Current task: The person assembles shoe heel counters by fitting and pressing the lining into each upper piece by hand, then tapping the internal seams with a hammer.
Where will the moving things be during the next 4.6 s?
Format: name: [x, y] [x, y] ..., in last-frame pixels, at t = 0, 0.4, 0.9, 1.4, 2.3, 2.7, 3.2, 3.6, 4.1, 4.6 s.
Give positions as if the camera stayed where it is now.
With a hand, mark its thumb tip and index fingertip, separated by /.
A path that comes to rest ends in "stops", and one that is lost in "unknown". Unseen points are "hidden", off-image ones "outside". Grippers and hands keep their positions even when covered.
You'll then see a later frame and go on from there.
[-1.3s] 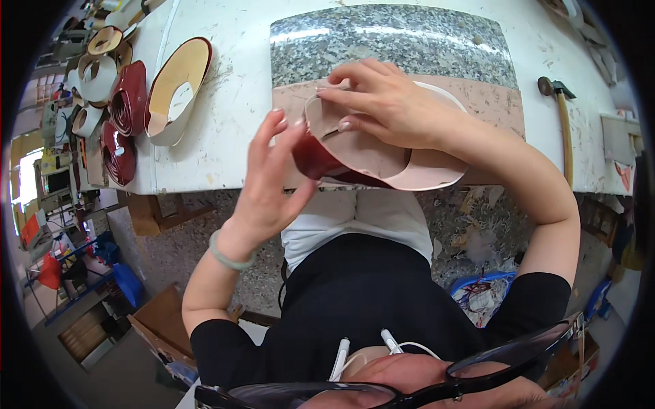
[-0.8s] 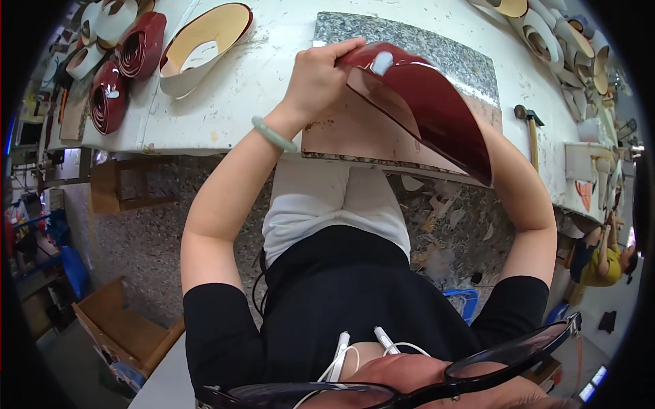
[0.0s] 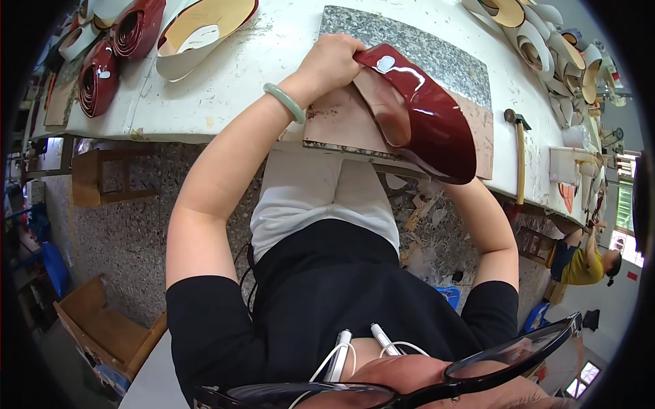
glossy burgundy shoe upper with pale lining: [422, 108] [424, 106] [422, 97] [434, 78] [439, 100] [449, 48] [442, 82] [453, 88] [426, 118] [433, 110]
left hand: [355, 59]/[363, 51] [356, 55]/[365, 48] [356, 58]/[369, 47] [367, 48]/[368, 52] [414, 53]/[420, 32] [437, 78]/[449, 61] [427, 68]/[445, 66] [393, 85]/[387, 60] [363, 102]/[378, 74] [392, 91]/[389, 66]
right hand: [388, 122]/[382, 99] [381, 118]/[371, 99] [377, 56]/[383, 45] [407, 69]/[401, 63] [485, 65]/[484, 43] [486, 80]/[462, 56] [475, 104]/[452, 83] [383, 103]/[378, 93] [377, 171]/[390, 119] [386, 157]/[399, 117]

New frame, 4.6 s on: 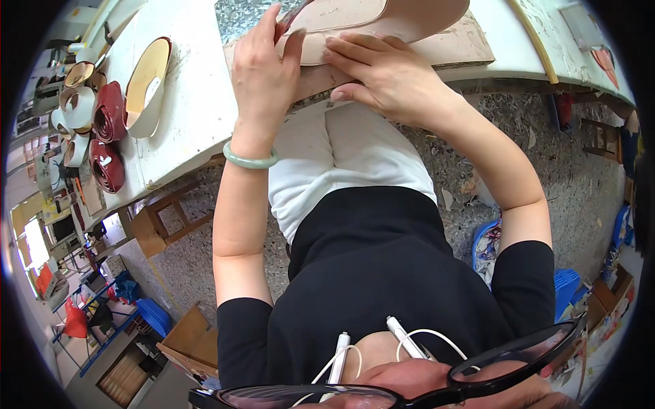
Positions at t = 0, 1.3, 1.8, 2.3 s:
glossy burgundy shoe upper with pale lining: [368, 18] [301, 8] [334, 8] [323, 20]
hammer with wooden handle: [532, 36] [532, 36] [515, 11] outside
left hand: [298, 31]/[279, 13] [317, 50]/[327, 40] [252, 14]/[281, 17] [284, 7]/[286, 6]
right hand: [338, 95]/[326, 49] [392, 42]/[393, 38] [511, 20]/[523, 11] outside

